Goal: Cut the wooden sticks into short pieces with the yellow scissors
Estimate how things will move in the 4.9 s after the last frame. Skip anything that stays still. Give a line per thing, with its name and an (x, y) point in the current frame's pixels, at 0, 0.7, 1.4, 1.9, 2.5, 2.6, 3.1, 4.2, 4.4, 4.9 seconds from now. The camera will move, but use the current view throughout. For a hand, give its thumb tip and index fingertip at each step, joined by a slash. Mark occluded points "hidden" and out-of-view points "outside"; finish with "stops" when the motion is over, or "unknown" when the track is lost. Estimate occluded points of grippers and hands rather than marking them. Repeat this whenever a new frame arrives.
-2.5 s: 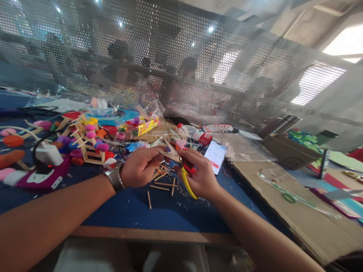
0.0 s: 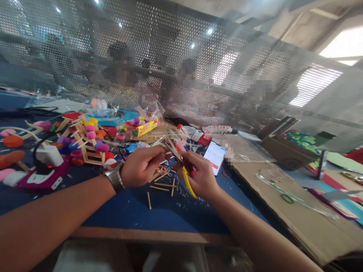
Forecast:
yellow-handled scissors: (183, 165) (183, 166) (186, 160) (188, 156) (186, 158) (186, 158) (185, 158) (188, 158) (189, 158) (183, 161)
bunch of short wooden sticks: (162, 187) (162, 187) (162, 187) (165, 186) (165, 189) (165, 189) (165, 193) (172, 168) (167, 156) (170, 155)
left hand: (165, 155)/(168, 162) (166, 156)/(172, 158) (165, 155)/(167, 158) (164, 186)/(164, 186) (162, 191)/(162, 190) (161, 192)/(162, 191) (160, 191)/(163, 194) (169, 169)/(166, 175) (168, 157)/(167, 164) (175, 158)/(168, 163)
right hand: (175, 164)/(172, 157) (176, 164)/(173, 155) (174, 161)/(174, 155) (175, 155)/(176, 154) (172, 159)/(173, 154) (172, 159)/(172, 154) (172, 161)/(172, 155) (172, 158)/(176, 155) (173, 158)/(174, 153) (168, 166)/(168, 150)

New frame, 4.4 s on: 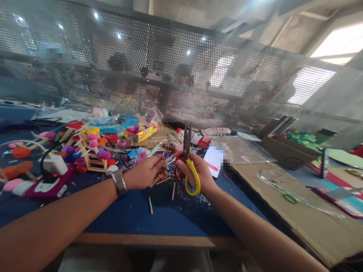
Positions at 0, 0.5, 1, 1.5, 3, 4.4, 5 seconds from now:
yellow-handled scissors: (188, 162) (183, 165) (175, 172) (173, 173) (176, 172) stops
left hand: (168, 162)/(167, 169) (174, 163)/(168, 168) (175, 164)/(169, 164) (180, 172)/(173, 173) (179, 168)/(174, 167) (181, 172)/(176, 173) (181, 175)/(173, 175)
right hand: (172, 163)/(173, 157) (169, 170)/(168, 154) (164, 181)/(169, 148) (165, 178)/(167, 150) (165, 174)/(170, 150) (164, 178)/(168, 155) (164, 178)/(167, 153)

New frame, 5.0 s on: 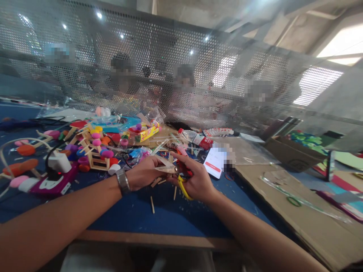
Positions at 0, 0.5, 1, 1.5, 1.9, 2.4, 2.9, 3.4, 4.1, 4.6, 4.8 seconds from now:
yellow-handled scissors: (178, 173) (176, 174) (179, 174) (182, 174) (176, 182) (177, 182) (194, 175) (190, 177) (186, 171) (166, 177) (166, 176)
bunch of short wooden sticks: (170, 161) (171, 162) (169, 163) (146, 140) (147, 140) (148, 140) (172, 167) (171, 168) (156, 146) (145, 136) (145, 136)
left hand: (183, 174)/(175, 175) (185, 175)/(173, 176) (181, 169)/(174, 173) (158, 139)/(156, 144) (156, 138)/(154, 142) (157, 139)/(155, 144) (185, 175)/(169, 177) (185, 175)/(170, 176) (166, 145)/(163, 150) (153, 134)/(153, 139) (152, 133)/(152, 138)

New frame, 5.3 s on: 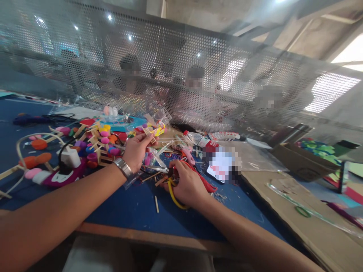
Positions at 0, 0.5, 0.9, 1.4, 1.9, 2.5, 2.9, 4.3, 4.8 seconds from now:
yellow-handled scissors: (170, 177) (168, 177) (170, 182) (170, 181) (182, 173) (194, 162) (191, 162) (194, 163) (186, 168)
bunch of short wooden sticks: (149, 134) (150, 134) (147, 134) (147, 133) (150, 136) (174, 160) stops
left hand: (157, 132)/(156, 135) (158, 133)/(157, 137) (155, 131)/(153, 135) (155, 131)/(153, 135) (158, 133)/(157, 138) (184, 165)/(178, 168) (183, 165)/(179, 170) (188, 164)/(177, 170) (186, 164)/(175, 172)
right hand: (165, 182)/(167, 168) (173, 185)/(165, 172) (175, 187)/(166, 177) (176, 186)/(167, 177) (175, 176)/(177, 167) (177, 163)/(186, 158) (176, 165)/(185, 157) (175, 169)/(189, 157) (171, 176)/(187, 162)

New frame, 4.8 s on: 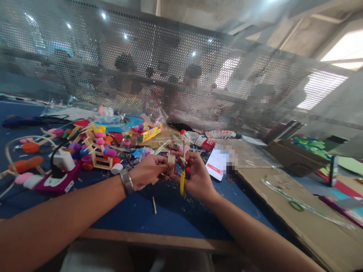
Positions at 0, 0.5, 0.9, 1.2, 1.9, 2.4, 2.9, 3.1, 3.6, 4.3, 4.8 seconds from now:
yellow-handled scissors: (183, 168) (184, 168) (191, 163) (199, 159) (201, 158) (184, 170) (184, 174) stops
bunch of short wooden sticks: (171, 162) (171, 164) (172, 165) (164, 151) (166, 162) (165, 161) (162, 169) stops
left hand: (183, 164)/(172, 172) (183, 168)/(171, 175) (183, 171)/(173, 175) (174, 153)/(168, 155) (172, 167)/(168, 171) (170, 167)/(161, 172) (167, 174)/(161, 179) (167, 177)/(161, 181) (167, 179)/(163, 182) (168, 175)/(164, 180) (168, 175)/(165, 179)
right hand: (168, 176)/(184, 162) (169, 178)/(183, 163) (180, 169)/(185, 157) (197, 161)/(185, 154) (196, 160)/(187, 154) (182, 176)/(171, 173) (181, 181)/(168, 176) (180, 182)/(167, 177) (176, 183)/(172, 183) (175, 184)/(175, 183) (174, 184)/(175, 183)

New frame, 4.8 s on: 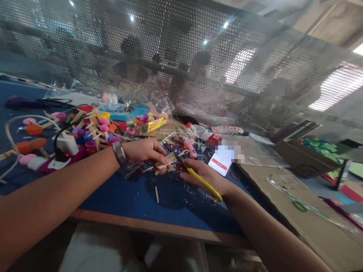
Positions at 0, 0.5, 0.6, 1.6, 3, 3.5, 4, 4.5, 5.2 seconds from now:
yellow-handled scissors: (187, 168) (196, 155) (195, 155) (187, 162) stops
bunch of short wooden sticks: (166, 162) (171, 174) (173, 177) (165, 183) stops
left hand: (172, 166)/(168, 169) (169, 177)/(166, 180) (168, 178)/(167, 181) (171, 147)/(174, 148) (174, 147)/(173, 153) (175, 149)/(171, 158) (172, 149)/(169, 153) stops
right hand: (178, 175)/(178, 174) (184, 160)/(185, 157) (183, 160)/(185, 156) (183, 168)/(180, 164) (183, 172)/(182, 164) (186, 172)/(185, 168) (181, 174)/(181, 167) (182, 174)/(182, 164) (182, 175)/(179, 164)

